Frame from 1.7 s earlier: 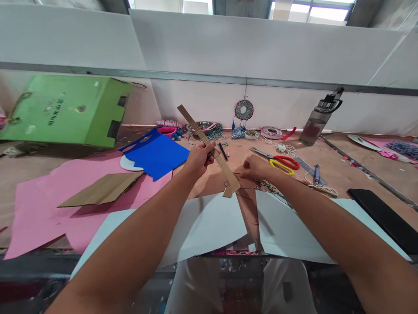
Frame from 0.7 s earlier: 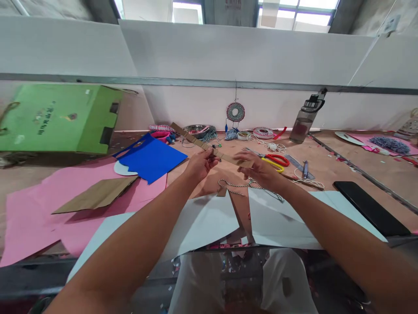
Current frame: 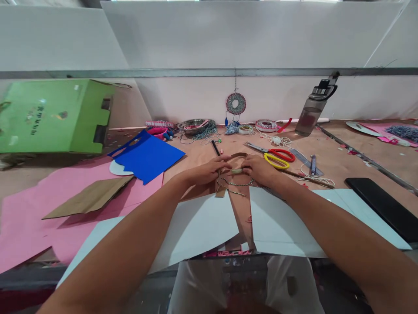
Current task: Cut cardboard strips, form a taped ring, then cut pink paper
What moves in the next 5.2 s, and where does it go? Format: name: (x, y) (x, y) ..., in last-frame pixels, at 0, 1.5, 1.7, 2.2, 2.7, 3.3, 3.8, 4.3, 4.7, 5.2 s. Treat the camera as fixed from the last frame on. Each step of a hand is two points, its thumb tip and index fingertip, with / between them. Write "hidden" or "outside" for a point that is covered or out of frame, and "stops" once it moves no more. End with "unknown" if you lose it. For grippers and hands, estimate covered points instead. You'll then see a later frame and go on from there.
brown and green cardboard strip: (235, 155) (233, 154) (234, 152) (231, 153) (232, 156) (231, 156) (228, 146) (213, 131) (233, 150) (237, 154)
left hand: (222, 175)/(234, 173) (227, 167)/(233, 168) (228, 168)/(234, 170) (226, 165)/(228, 168) (228, 169)/(230, 171) (227, 169)/(230, 171) (223, 158)/(221, 158) (204, 143)/(207, 150) (224, 162)/(227, 164) (230, 170)/(230, 171)
right hand: (242, 168)/(237, 170) (238, 168)/(237, 169) (236, 169)/(234, 171) (255, 148)/(251, 146) (246, 162)/(240, 153) (244, 169)/(236, 158) (255, 155)/(248, 142) (250, 158)/(243, 149) (254, 153)/(248, 151) (255, 148)/(248, 151)

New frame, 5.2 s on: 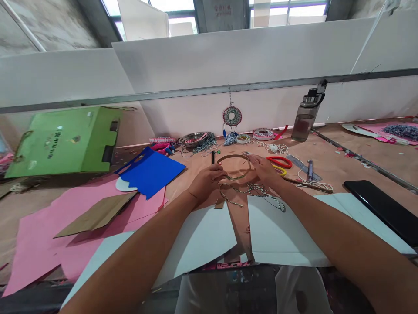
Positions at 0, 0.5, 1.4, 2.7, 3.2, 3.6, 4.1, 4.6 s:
brown and green cardboard strip: (234, 164) (226, 166) (227, 164) (225, 165) (226, 166) (224, 166) (225, 170) (225, 171)
white tape roll: (243, 139) (243, 139) (243, 139) hidden (236, 134) (240, 141) (259, 141) (267, 148)
right hand: (250, 157)/(244, 160) (238, 179)/(230, 176) (234, 182)/(228, 179) unknown

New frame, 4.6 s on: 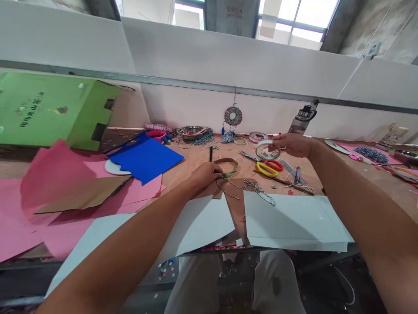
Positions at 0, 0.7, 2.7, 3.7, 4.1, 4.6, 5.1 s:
brown and green cardboard strip: (225, 167) (224, 147) (231, 158) (246, 154) stops
white tape roll: (267, 150) (240, 154) (247, 154) (236, 160) stops
left hand: (225, 177)/(223, 180) (219, 156)/(217, 157) (229, 178)/(226, 171) (232, 165)/(229, 163) (228, 162)/(226, 158) (226, 164)/(227, 163) (225, 163)/(225, 166)
right hand: (271, 142)/(269, 146) (248, 150)/(244, 154) (254, 149)/(253, 153) (243, 159)/(239, 155) (239, 164)/(239, 163) (235, 168)/(235, 167) (234, 173)/(236, 174)

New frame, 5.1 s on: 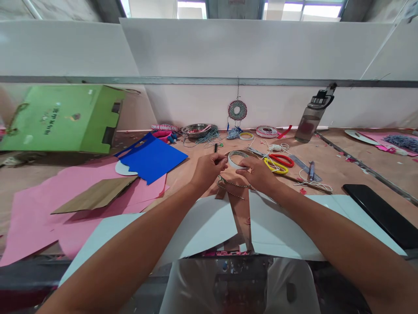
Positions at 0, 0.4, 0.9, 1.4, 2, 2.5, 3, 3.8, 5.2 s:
brown and green cardboard strip: (244, 150) (244, 150) (244, 150) (244, 150) (244, 150) (244, 150) (244, 150) (233, 156) (222, 135)
white tape roll: (239, 160) (238, 160) (239, 162) (240, 161) (238, 162) (237, 163) (239, 166) (248, 161) (248, 159)
left hand: (227, 161)/(228, 164) (225, 158)/(228, 156) (226, 159)/(231, 159) (228, 157)/(230, 158) (226, 159)/(224, 163) (233, 163)/(230, 166) (237, 166)/(233, 170) (221, 173)/(229, 173) (236, 170)/(238, 173)
right hand: (238, 171)/(239, 172) (237, 172)/(241, 175) (238, 173)/(242, 175) (237, 170)/(241, 173) (236, 174)/(239, 176) (239, 169)/(235, 169) (240, 167)/(236, 160) (250, 162)/(242, 159) (248, 162)/(242, 158)

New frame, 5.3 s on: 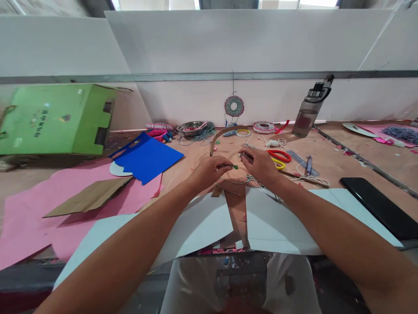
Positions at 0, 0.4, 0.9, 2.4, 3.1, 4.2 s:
brown and green cardboard strip: (217, 135) (219, 139) (211, 108) (224, 150) (225, 163) (223, 164)
white tape roll: (244, 155) (244, 155) (243, 156) (248, 155) (242, 152) (238, 145)
left hand: (231, 168)/(233, 170) (230, 167)/(231, 169) (230, 166)/(231, 166) (232, 174)/(233, 177) (232, 159)/(235, 173) (233, 158)/(230, 165)
right hand: (243, 158)/(237, 155) (243, 159)/(237, 155) (242, 159)/(236, 155) (246, 155)/(242, 153) (242, 157)/(236, 154) (238, 161)/(229, 145)

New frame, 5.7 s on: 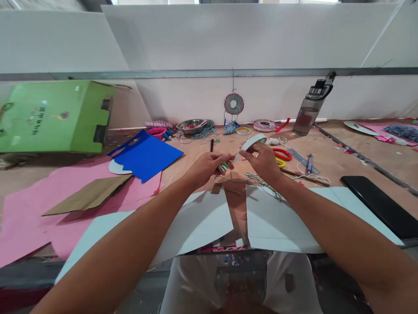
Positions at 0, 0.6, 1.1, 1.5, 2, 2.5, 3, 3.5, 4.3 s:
brown and green cardboard strip: (223, 164) (224, 138) (236, 142) (237, 143) (237, 144) (238, 144) stops
white tape roll: (253, 144) (257, 140) (251, 141) (250, 142) (249, 142) (250, 142) (250, 142) (250, 142) (245, 149)
right hand: (241, 152)/(244, 155) (246, 143)/(248, 147) (241, 149)/(242, 150) (240, 151)/(241, 151) (240, 151)/(241, 152) (240, 151)/(241, 151) (239, 152)/(239, 152) (239, 152)/(239, 151) (236, 154)/(237, 158)

